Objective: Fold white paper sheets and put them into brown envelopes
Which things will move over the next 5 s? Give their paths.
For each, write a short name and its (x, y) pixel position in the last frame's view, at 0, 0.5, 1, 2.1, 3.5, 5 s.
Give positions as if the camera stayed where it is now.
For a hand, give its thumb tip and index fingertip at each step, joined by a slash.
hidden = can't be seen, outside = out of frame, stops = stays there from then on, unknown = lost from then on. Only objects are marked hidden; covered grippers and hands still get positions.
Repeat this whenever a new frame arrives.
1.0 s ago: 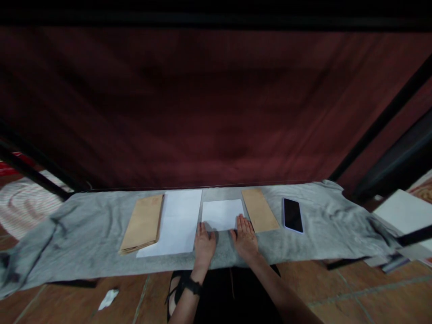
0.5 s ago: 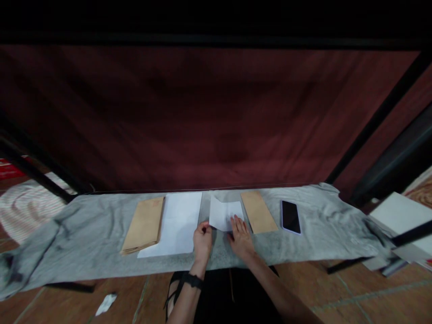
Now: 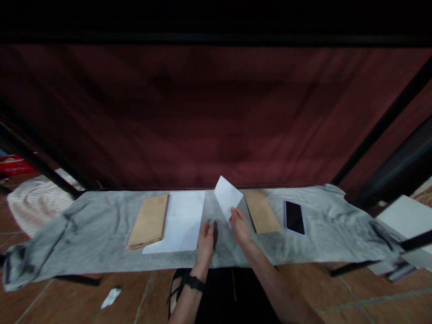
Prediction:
left hand: (214, 226)/(213, 222) (210, 231)/(208, 221) (209, 234)/(208, 224) (219, 237)/(213, 223) (225, 237)/(225, 223) (229, 230)/(229, 219)

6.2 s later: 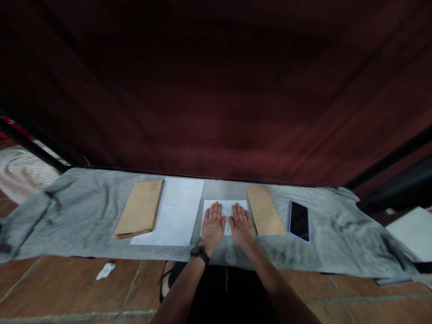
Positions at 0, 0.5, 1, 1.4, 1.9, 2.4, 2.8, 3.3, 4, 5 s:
folded white paper sheet: (225, 216) (226, 216) (225, 217) (225, 217) (226, 217) (226, 217) (225, 217) (226, 217) (230, 203) (225, 216)
left hand: (223, 218)/(221, 206) (221, 233)/(221, 218) (219, 239)/(220, 223) (221, 242)/(215, 223) (227, 251)/(227, 231) (227, 250)/(227, 233) (227, 250)/(228, 231) (227, 249)/(228, 231) (215, 237)/(211, 222) (234, 239)/(228, 222)
right hand: (232, 219)/(233, 207) (231, 219)/(236, 207) (231, 227)/(230, 215) (235, 240)/(239, 223) (238, 245)/(242, 227) (228, 241)/(224, 227) (231, 218)/(231, 207) (235, 204)/(233, 199) (242, 209)/(242, 212) (235, 238)/(231, 224)

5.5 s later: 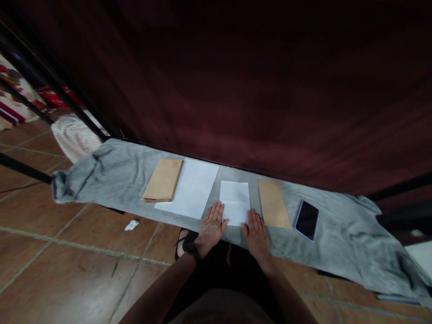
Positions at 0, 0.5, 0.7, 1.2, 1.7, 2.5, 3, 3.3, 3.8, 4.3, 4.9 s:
folded white paper sheet: (234, 202) (235, 202) (235, 203) (236, 201) (235, 202) (235, 202) (235, 203) (236, 203) (241, 183) (233, 214) (233, 213)
left hand: (226, 220)/(224, 204) (226, 222)/(226, 205) (225, 222)/(226, 204) (233, 216)/(234, 201) (231, 201)/(229, 189) (229, 201)/(227, 189) (226, 191)/(225, 185) (229, 188)/(227, 188) (222, 188)/(225, 187) (211, 225)/(224, 221) (217, 223)/(231, 215)
right hand: (245, 226)/(250, 212) (236, 228)/(237, 214) (238, 230)/(241, 215) (242, 231)/(246, 215) (242, 230)/(245, 215) (241, 196)/(245, 186) (241, 196)/(245, 187) (247, 193)/(248, 183) (256, 194)/(253, 190) (253, 237)/(242, 221) (249, 238)/(240, 223)

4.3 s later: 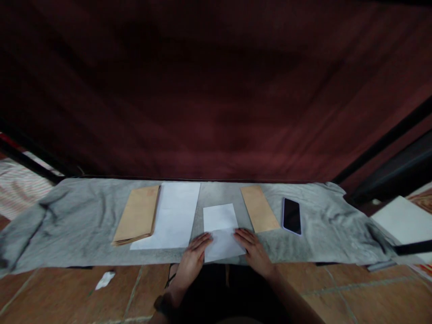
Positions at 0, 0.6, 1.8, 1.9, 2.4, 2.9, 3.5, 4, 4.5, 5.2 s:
folded white paper sheet: (222, 231) (222, 230) (223, 229) (224, 228) (222, 223) (222, 221) (221, 217) stops
left hand: (201, 251)/(214, 243) (207, 247)/(220, 234) (204, 254)/(216, 244) (207, 252)/(216, 246) (209, 237)/(210, 238) (208, 228)/(210, 230) (206, 219)/(207, 220) (207, 215)/(205, 216) (219, 219)/(217, 210) (216, 227)/(210, 213)
right hand: (247, 250)/(232, 237) (243, 253)/(231, 240) (242, 249)/(232, 242) (243, 248)/(233, 243) (242, 234)/(238, 231) (239, 225)/(239, 214) (235, 216)/(235, 208) (232, 213)/(232, 206) (224, 223)/(224, 211) (235, 222)/(237, 210)

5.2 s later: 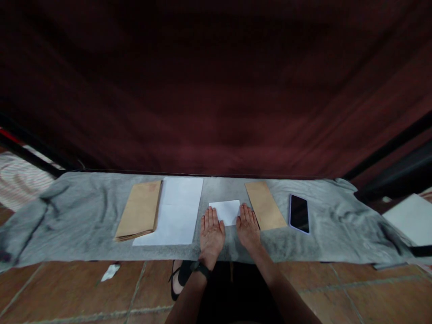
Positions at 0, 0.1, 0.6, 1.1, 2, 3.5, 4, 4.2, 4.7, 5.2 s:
left hand: (220, 223)/(214, 209) (219, 224)/(214, 210) (220, 223)/(214, 210) (234, 218)/(231, 205) (218, 222)/(214, 208) (221, 221)/(225, 215) (220, 223)/(220, 218) (216, 224)/(214, 213) (214, 216)/(209, 213) (220, 225)/(218, 225)
right hand: (240, 219)/(241, 207) (235, 218)/(236, 206) (232, 216)/(233, 204) (237, 217)/(237, 205) (224, 223)/(223, 212) (245, 222)/(246, 209) (238, 224)/(235, 225) (239, 226)/(235, 224) (242, 217)/(236, 216) (230, 230)/(228, 218)

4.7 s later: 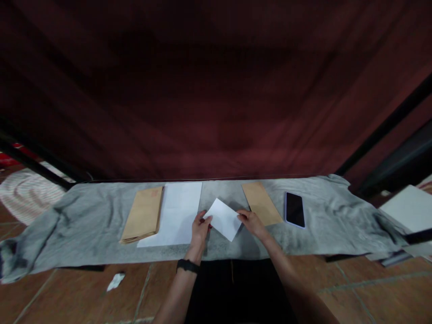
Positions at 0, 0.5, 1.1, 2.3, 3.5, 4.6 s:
left hand: (212, 215)/(208, 213) (219, 224)/(217, 225) (230, 227)/(227, 215) (225, 228)/(223, 215) (217, 230)/(213, 214) (234, 246)/(229, 227)
right hand: (239, 216)/(234, 215) (228, 228)/(226, 217) (234, 236)/(232, 222) (226, 221)/(223, 211) (241, 225)/(239, 211) (241, 244)/(237, 230)

